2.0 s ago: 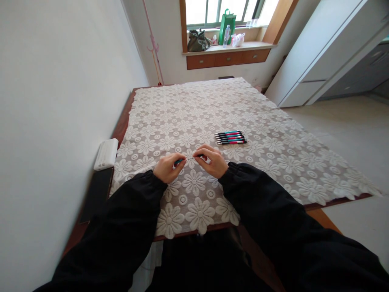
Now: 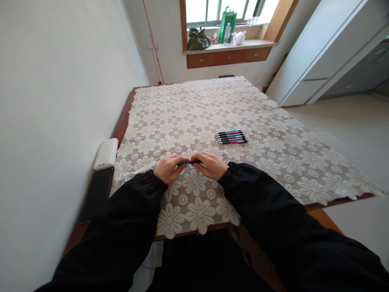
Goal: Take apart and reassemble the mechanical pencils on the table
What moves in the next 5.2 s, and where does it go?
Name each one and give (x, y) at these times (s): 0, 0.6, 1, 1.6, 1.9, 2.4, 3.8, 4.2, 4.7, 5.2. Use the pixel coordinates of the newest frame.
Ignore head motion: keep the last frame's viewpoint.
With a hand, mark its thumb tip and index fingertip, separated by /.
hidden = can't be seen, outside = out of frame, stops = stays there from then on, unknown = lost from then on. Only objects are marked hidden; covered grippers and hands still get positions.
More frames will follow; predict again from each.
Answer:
blue and black mechanical pencil: (188, 163) (188, 163) (188, 163) (188, 162) (187, 161) (187, 161) (188, 160) (187, 159) (179, 149) (179, 149)
left hand: (186, 166)/(191, 162) (186, 165)/(191, 162) (186, 165)/(190, 162) (185, 165)/(190, 161) (185, 163)/(189, 160) (185, 163)/(189, 160) (186, 164)/(188, 159) (185, 161)/(186, 158) (175, 155)/(179, 151) (176, 156)/(182, 155)
right hand: (194, 165)/(190, 163) (192, 165)/(192, 163) (192, 164)/(193, 163) (192, 162)/(193, 163) (193, 161)/(193, 162) (192, 161)/(193, 160) (193, 160)/(196, 162) (195, 155)/(199, 156) (210, 145)/(215, 132) (227, 144)/(223, 130)

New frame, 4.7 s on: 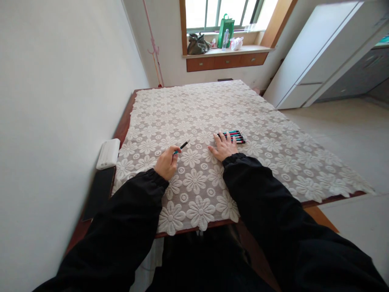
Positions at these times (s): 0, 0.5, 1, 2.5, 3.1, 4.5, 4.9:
blue and black mechanical pencil: (180, 148) (180, 148) (178, 147) (185, 151) (171, 144) hidden hidden
bunch of mechanical pencils: (232, 137) (228, 138) (228, 137) (189, 159) (177, 154) (162, 148) (161, 147)
left hand: (176, 155)/(180, 151) (177, 155)/(183, 154) (178, 155)/(178, 144) (193, 163)/(190, 157) (179, 150)/(177, 149) (162, 153)/(160, 143) (166, 151)/(161, 144)
right hand: (209, 145)/(214, 132) (226, 145)/(222, 131) (228, 142)/(225, 135) (190, 169)/(183, 152) (196, 157)/(190, 157) (199, 157)/(193, 158) (200, 158)/(192, 159)

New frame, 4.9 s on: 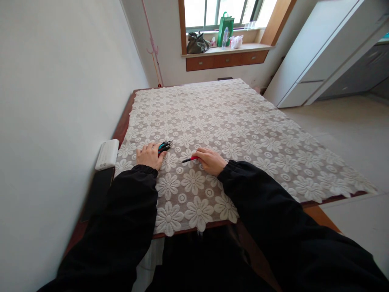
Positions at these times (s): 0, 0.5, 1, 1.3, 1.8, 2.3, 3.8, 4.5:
red and black mechanical pencil: (194, 158) (194, 159) (193, 158) (189, 159) (186, 153) (187, 157) stops
left hand: (165, 152)/(160, 145) (159, 153)/(164, 145) (163, 154)/(169, 141) (182, 161)/(185, 157) (179, 157)/(181, 155) (179, 159)/(183, 157) stops
right hand: (199, 159)/(191, 159) (199, 159)/(191, 159) (197, 159)/(191, 159) (193, 160)/(189, 159) (199, 151)/(187, 153) (201, 155)/(194, 159) (202, 161)/(198, 163) (203, 160)/(196, 162)

